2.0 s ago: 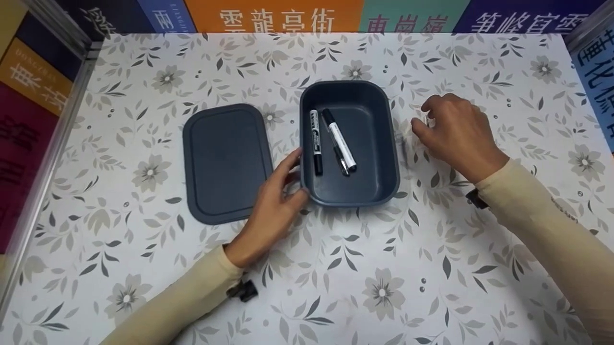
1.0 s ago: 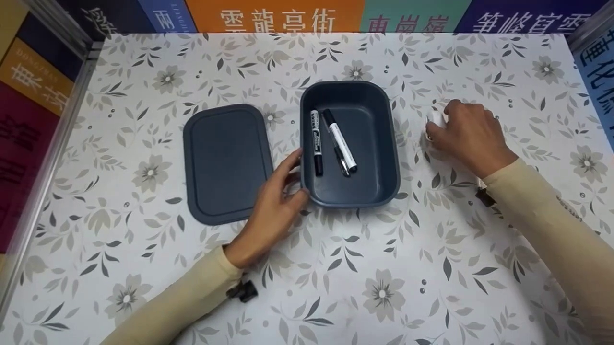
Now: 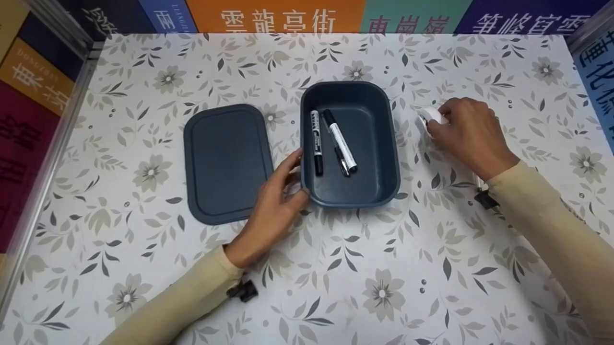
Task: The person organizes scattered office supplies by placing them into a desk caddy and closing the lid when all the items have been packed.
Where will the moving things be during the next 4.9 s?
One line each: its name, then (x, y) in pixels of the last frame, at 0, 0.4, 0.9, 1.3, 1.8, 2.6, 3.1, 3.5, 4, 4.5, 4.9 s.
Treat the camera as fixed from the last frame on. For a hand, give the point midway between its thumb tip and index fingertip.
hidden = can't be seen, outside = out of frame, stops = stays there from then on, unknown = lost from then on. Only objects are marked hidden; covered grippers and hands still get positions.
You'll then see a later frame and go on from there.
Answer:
small white stapler: (432, 116) (428, 115) (414, 115) (403, 119) (392, 128) (368, 150) (353, 165) (345, 172) (343, 175) (344, 182) (344, 182)
right hand: (443, 116) (435, 114) (423, 113) (413, 118) (401, 127) (379, 148) (364, 162) (356, 168) (353, 169) (361, 157) (372, 151)

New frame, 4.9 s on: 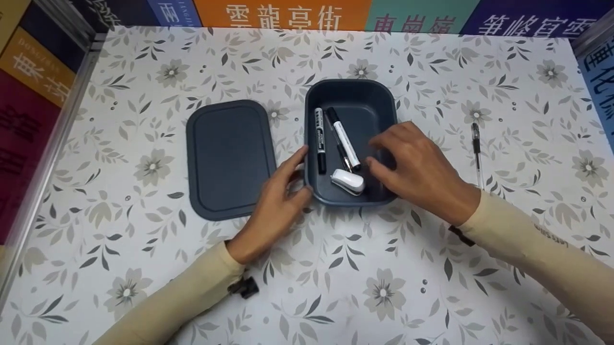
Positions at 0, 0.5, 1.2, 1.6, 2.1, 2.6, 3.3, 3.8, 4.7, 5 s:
clear pen with black cap: (478, 157) (478, 157) (478, 157) (478, 157) (478, 157) (478, 157) (475, 156) (472, 156) (450, 150) (441, 150)
right hand: (377, 150) (400, 140) (428, 135) (443, 131) (458, 128) (470, 130) (479, 136) (479, 133) (452, 120) (439, 121)

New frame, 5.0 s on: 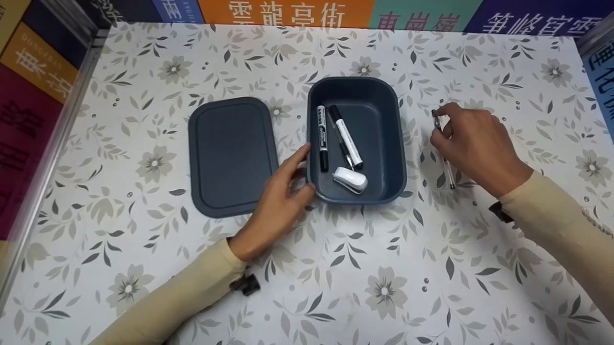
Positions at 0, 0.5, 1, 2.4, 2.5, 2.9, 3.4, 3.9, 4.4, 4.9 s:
clear pen with black cap: (444, 149) (429, 146) (412, 145) (380, 143) (379, 143) (377, 142) (371, 146) stops
right hand: (442, 119) (427, 115) (406, 113) (380, 117) (379, 118) (378, 116) (376, 116) (375, 117) (377, 117) (362, 126)

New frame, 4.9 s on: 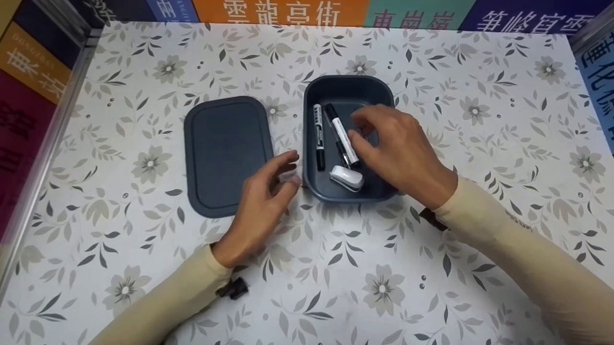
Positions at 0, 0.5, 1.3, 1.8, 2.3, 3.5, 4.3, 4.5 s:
dark blue-gray rectangular lid: (228, 156) (228, 156) (228, 156) (228, 156) (228, 156) (225, 156) (222, 151) (235, 145)
left hand: (303, 160) (279, 166) (235, 183) (211, 191) (198, 192) (188, 186) (197, 175) (214, 169)
right hand: (358, 124) (323, 154) (281, 192) (274, 197) (276, 187) (278, 187) (265, 189) (253, 189)

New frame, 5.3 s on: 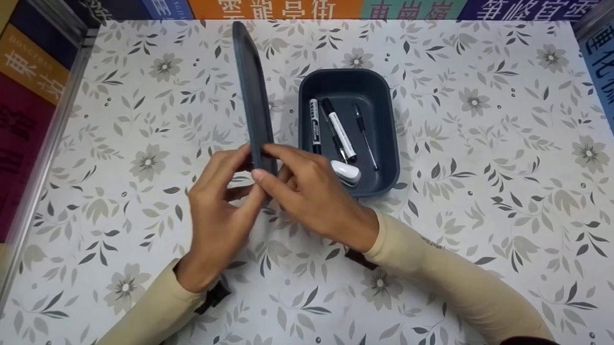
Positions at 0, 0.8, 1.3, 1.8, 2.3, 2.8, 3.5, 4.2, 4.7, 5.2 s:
dark blue-gray rectangular lid: (255, 107) (320, 96) (363, 93) (368, 100) (362, 103) (361, 102) (374, 91) (354, 91) (336, 76) (320, 80)
left hand: (266, 154) (329, 162) (315, 145) (312, 141) (309, 141) (307, 132) (321, 134) (357, 114) (348, 95) (329, 92)
right hand: (264, 158) (364, 131) (408, 125) (416, 129) (415, 137) (413, 139) (432, 118) (394, 117) (358, 125) (332, 133)

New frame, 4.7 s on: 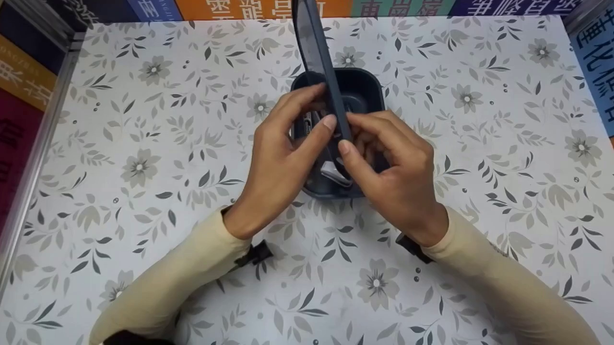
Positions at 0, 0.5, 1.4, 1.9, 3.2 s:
dark blue-gray rectangular lid: (324, 77) (308, 82) (338, 105) (340, 107) (340, 130)
left hand: (337, 96) (318, 93) (299, 106) (298, 105) (306, 132)
right hand: (348, 127) (322, 135) (394, 93) (397, 99) (388, 117)

